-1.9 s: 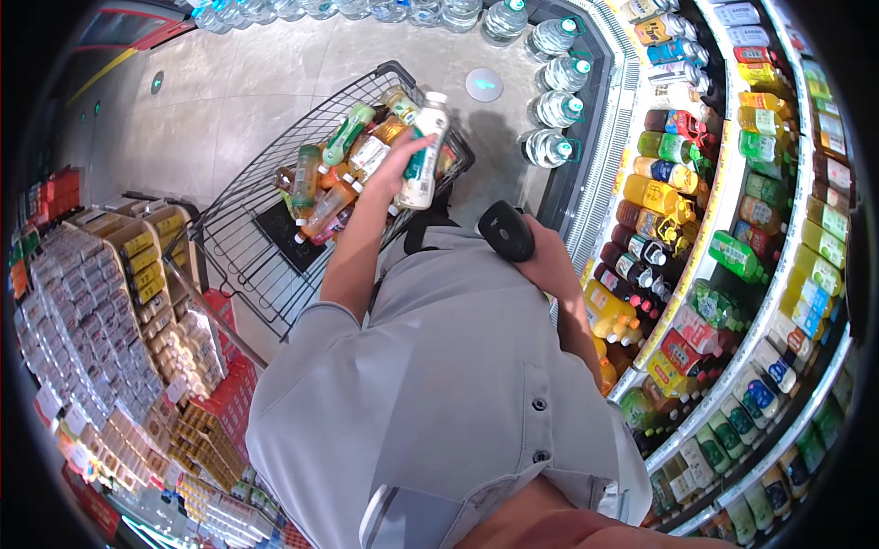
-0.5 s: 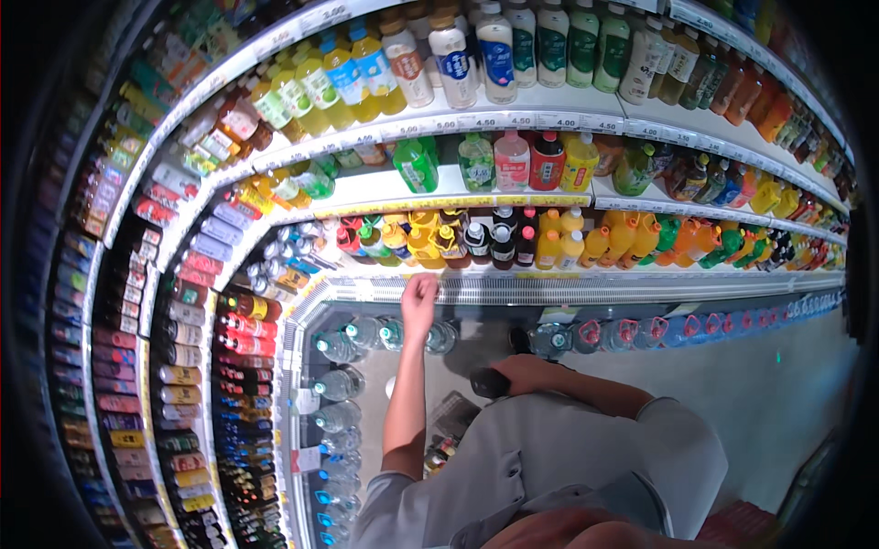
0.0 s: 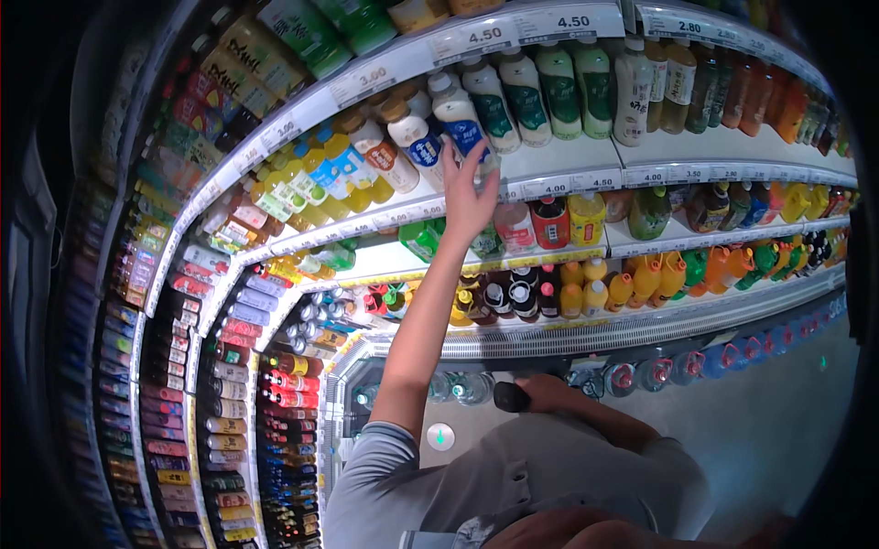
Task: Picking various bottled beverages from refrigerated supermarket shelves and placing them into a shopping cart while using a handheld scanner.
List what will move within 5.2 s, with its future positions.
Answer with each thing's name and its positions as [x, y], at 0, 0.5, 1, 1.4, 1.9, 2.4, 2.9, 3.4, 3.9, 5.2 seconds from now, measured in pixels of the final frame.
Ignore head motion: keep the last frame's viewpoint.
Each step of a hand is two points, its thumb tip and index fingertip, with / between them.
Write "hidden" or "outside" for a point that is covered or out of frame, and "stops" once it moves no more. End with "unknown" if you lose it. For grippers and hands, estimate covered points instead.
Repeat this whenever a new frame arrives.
black handheld scanner: [511, 397] [510, 385] [499, 416] [484, 451] [467, 498] [470, 506] [466, 519] [464, 535] [462, 505] [499, 385]
white bottle with blue label and white cap: [460, 124] [450, 187] [392, 362] [407, 480] [442, 526] [446, 524] [461, 539] [483, 547] hidden hidden
milk tea bottle with blue label and gold cap: [418, 143] [418, 143] [418, 143] [418, 143] [418, 143] [418, 143] [418, 143] [418, 143] [418, 143] [407, 163]
left hand: [495, 171]/[485, 144] [487, 204]/[492, 190] [390, 375]/[349, 341] [380, 494]/[382, 470] [417, 535]/[421, 504] [425, 531]/[433, 506] [442, 542]/[455, 526] outside/[477, 548] [443, 505]/[447, 505] [431, 173]/[390, 159]
right hand: [519, 411]/[522, 395] [518, 397]/[517, 382] [505, 421]/[503, 411] [497, 453]/[485, 443] [479, 499]/[465, 493] [480, 508]/[469, 500] [474, 521]/[463, 513] [470, 535]/[461, 528] [475, 507]/[463, 492] [508, 392]/[507, 382]

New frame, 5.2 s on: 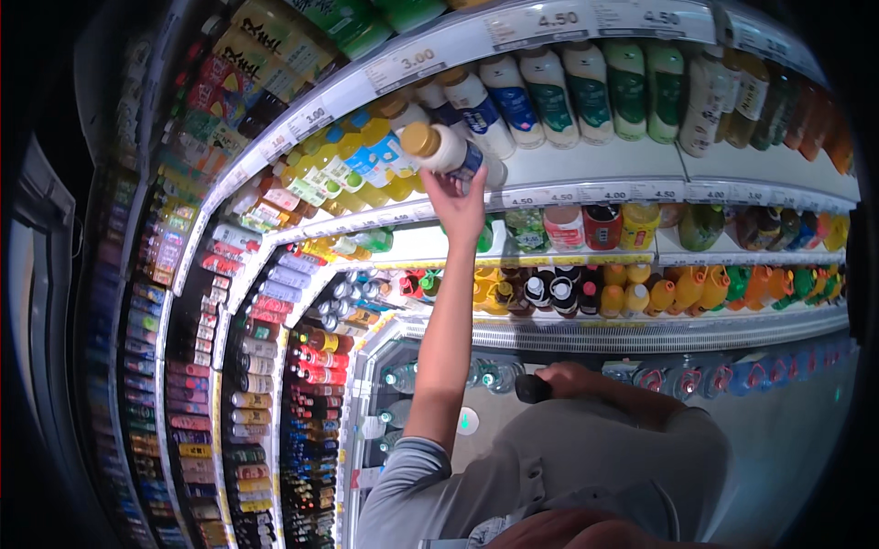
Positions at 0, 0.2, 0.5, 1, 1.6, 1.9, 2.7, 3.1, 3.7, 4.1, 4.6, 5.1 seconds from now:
black handheld scanner: [533, 388] [527, 391] [520, 415] [489, 458] [480, 505] [485, 508] [477, 521] [490, 519] [493, 463] [499, 419] [505, 375] [501, 373]
milk tea bottle with blue label and gold cap: [455, 155] [422, 230] [427, 384] [465, 502] [468, 520] [465, 515] [505, 539] hidden hidden hidden hidden hidden
milk tea bottle with brown label and gold cap: [404, 119] [404, 119] [404, 119] [404, 119] [404, 119] [404, 119] [404, 119] [404, 119] [404, 119] [404, 119] [431, 144] [416, 179]
left hand: [481, 167]/[435, 148] [430, 247]/[413, 216] [402, 385]/[433, 358] [450, 512]/[454, 492] [455, 532]/[455, 513] [452, 516]/[456, 508] [503, 536]/[505, 532] [477, 495]/[482, 495] [457, 451]/[460, 449] [421, 316]/[425, 317] [427, 128]/[412, 113] [414, 180]/[369, 172]
right hand: [540, 397]/[540, 386] [538, 400]/[536, 390] [532, 411]/[523, 401] [499, 456]/[489, 452] [489, 506]/[476, 500] [494, 508]/[481, 502] [483, 522]/[473, 516] [496, 518]/[487, 511] [507, 465]/[497, 453] [512, 420]/[509, 412] [515, 383]/[513, 370] [516, 382]/[511, 371]

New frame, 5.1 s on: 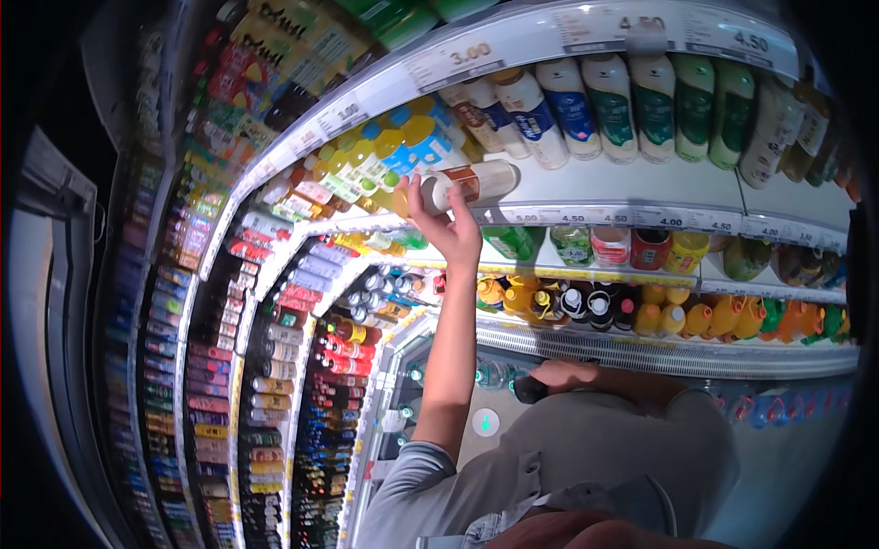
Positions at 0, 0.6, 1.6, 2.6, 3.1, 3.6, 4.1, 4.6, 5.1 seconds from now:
black handheld scanner: [530, 388] [514, 437] [480, 527] [487, 524] [503, 464] [522, 405] [526, 382] [511, 421] [499, 459]
milk tea bottle with brown label and gold cap: [460, 187] [406, 413] outside hidden hidden hidden hidden hidden [490, 534]
yellow drink bottle with blue label and cap: [431, 145] [431, 145] [431, 145] [431, 145] [431, 145] [433, 156] [441, 196] [414, 397] [480, 515]
left hand: [458, 187]/[408, 175] [354, 394]/[364, 360] outside/[419, 544] [491, 507]/[495, 505] [466, 430]/[470, 430] [449, 190]/[434, 164] [466, 188]/[436, 173] [390, 385]/[400, 368] [457, 521]/[461, 506]
right hand: [544, 400]/[540, 388] [520, 441]/[520, 431] [490, 525]/[473, 528] [497, 526]/[489, 515] [516, 469]/[512, 454] [531, 414]/[531, 403] [533, 394]/[532, 384] [517, 421]/[511, 415] [511, 464]/[496, 460]

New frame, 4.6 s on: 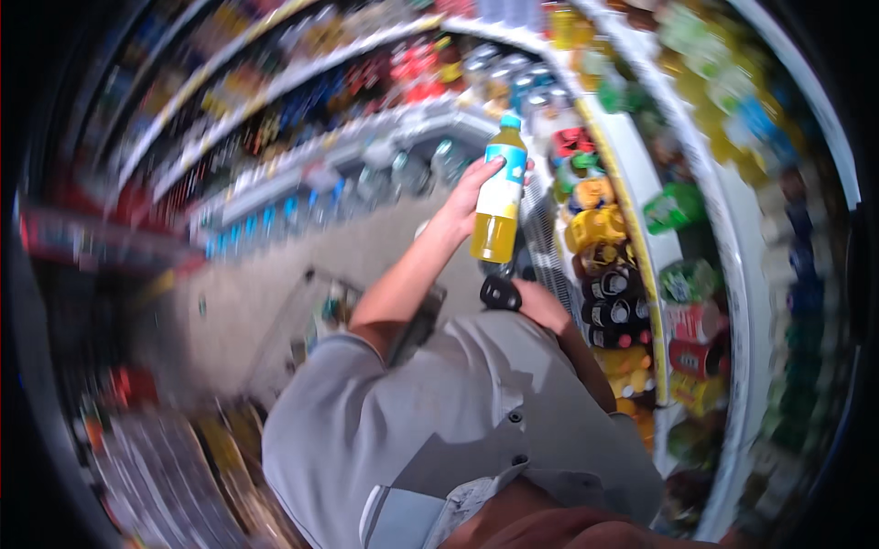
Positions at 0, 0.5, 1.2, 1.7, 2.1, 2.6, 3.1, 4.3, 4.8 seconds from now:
black handheld scanner: [500, 292] [455, 306] [369, 334] [348, 347] [343, 349] [338, 354] [359, 353] [544, 302] [591, 291]
yellow drink bottle with blue label and cap: [500, 191] [382, 321] [337, 346] [312, 360] [321, 354] [342, 337] [343, 321] stops
yellow drink bottle with blue label and cap: [752, 119] [752, 119] [752, 119] [752, 119] [752, 119] [752, 119] [752, 119] [752, 119] [738, 135]
left hand: [495, 155]/[516, 155] [350, 303]/[368, 294] [304, 334]/[324, 321] [305, 334]/[308, 334] [300, 328]/[317, 323] [330, 344]/[340, 339] [369, 294]/[374, 297] [733, 137]/[734, 98] [759, 153]/[754, 129]
right hand: [505, 301]/[504, 288] [459, 323]/[451, 301] [377, 345]/[367, 333] [356, 356]/[345, 339] [352, 352]/[337, 340] [344, 360]/[335, 346] [368, 356]/[362, 340] [538, 323]/[546, 296] [576, 305]/[589, 283]

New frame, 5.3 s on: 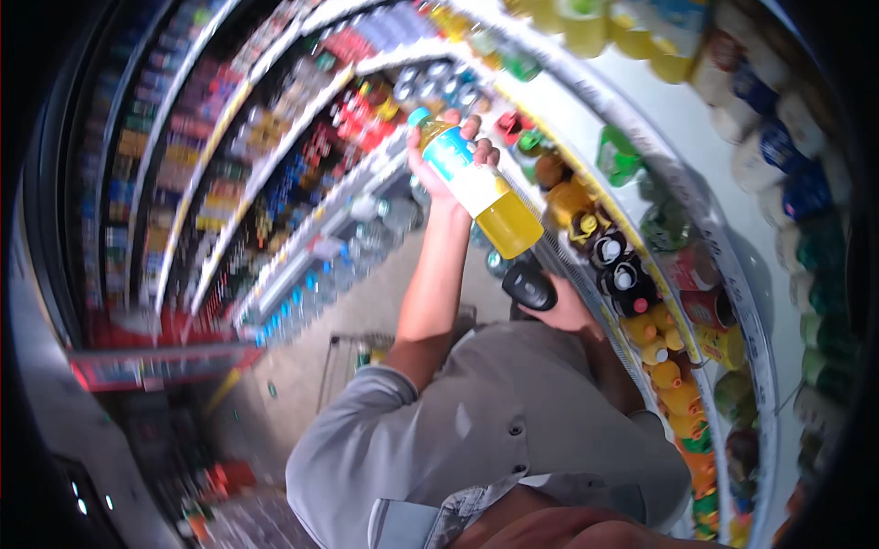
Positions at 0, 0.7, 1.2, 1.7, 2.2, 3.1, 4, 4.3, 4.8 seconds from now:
black handheld scanner: [529, 285] [455, 331] [417, 350] [388, 380] [372, 388] [376, 374] [379, 374] [397, 359] [423, 299]
wire shopping cart: [360, 360] [360, 360] [360, 360] [360, 360] [360, 360] [289, 397] [311, 352] [318, 347] [327, 347]
yellow drink bottle with blue label and cap: [475, 184] [377, 355] [370, 375] [377, 422] [340, 342] stops
left hand: [409, 131]/[449, 123] [330, 335]/[349, 342] [315, 366]/[331, 367] [359, 434]/[366, 428] [409, 408]/[412, 416] [375, 353]/[379, 365] [368, 313]/[347, 308] [368, 311]/[342, 307] [446, 163]/[442, 144]
right hand: [524, 306]/[530, 282] [465, 342]/[452, 328] [426, 364]/[406, 344] [394, 389]/[384, 373] [379, 395]/[372, 383] [380, 385]/[379, 371] [384, 389]/[382, 371] [400, 374]/[404, 354] [433, 313]/[433, 298]

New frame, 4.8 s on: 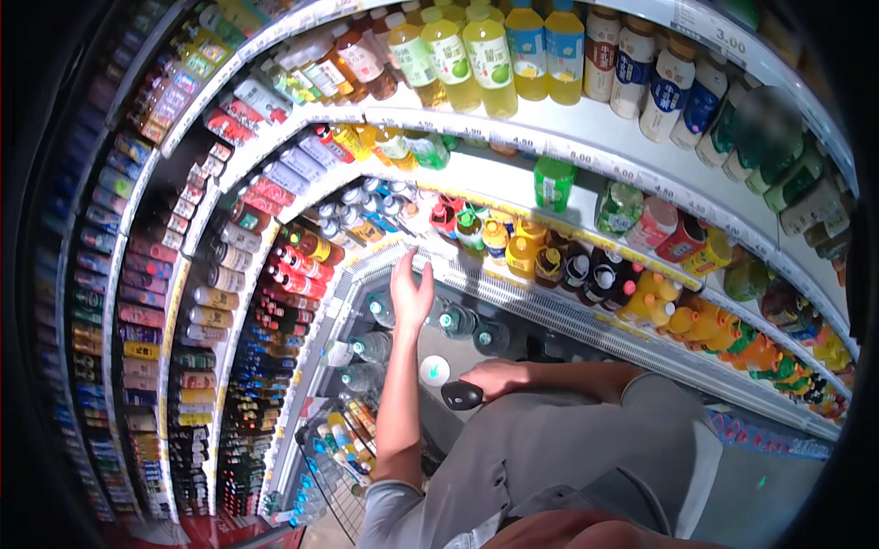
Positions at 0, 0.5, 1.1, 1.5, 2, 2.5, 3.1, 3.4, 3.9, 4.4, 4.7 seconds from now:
black handheld scanner: [461, 395] [477, 348] [466, 354] [417, 395] [373, 452] [373, 453] [421, 392] [451, 359] [483, 318] [467, 332] [464, 341]
pale yellow bottle with green-white label: [490, 60] [492, 62] [392, 256] [377, 406] [371, 474] [374, 490] hidden hidden hidden hidden hidden
pale yellow bottle with green-white label: [450, 59] [450, 59] [450, 59] [450, 59] [450, 59] [450, 59] [450, 59] [450, 59] [454, 59] [459, 66] [396, 152]
left hand: [427, 264]/[414, 249] [506, 52]/[458, 29] [359, 233]/[357, 212] [358, 385]/[356, 377] [349, 480]/[355, 479] [378, 456]/[382, 454] [364, 353]/[369, 355] [402, 216]/[401, 218] [468, 55]/[426, 32] [473, 76]/[434, 52] [392, 161]/[372, 140]
right hand: [479, 400]/[469, 389] [491, 360]/[483, 346] [473, 366]/[464, 353] [425, 404]/[414, 389] [379, 456]/[370, 447] [381, 458]/[370, 445] [431, 405]/[427, 388] [457, 375]/[455, 359] [487, 335]/[488, 319] [476, 348]/[472, 333] [471, 359]/[466, 342]

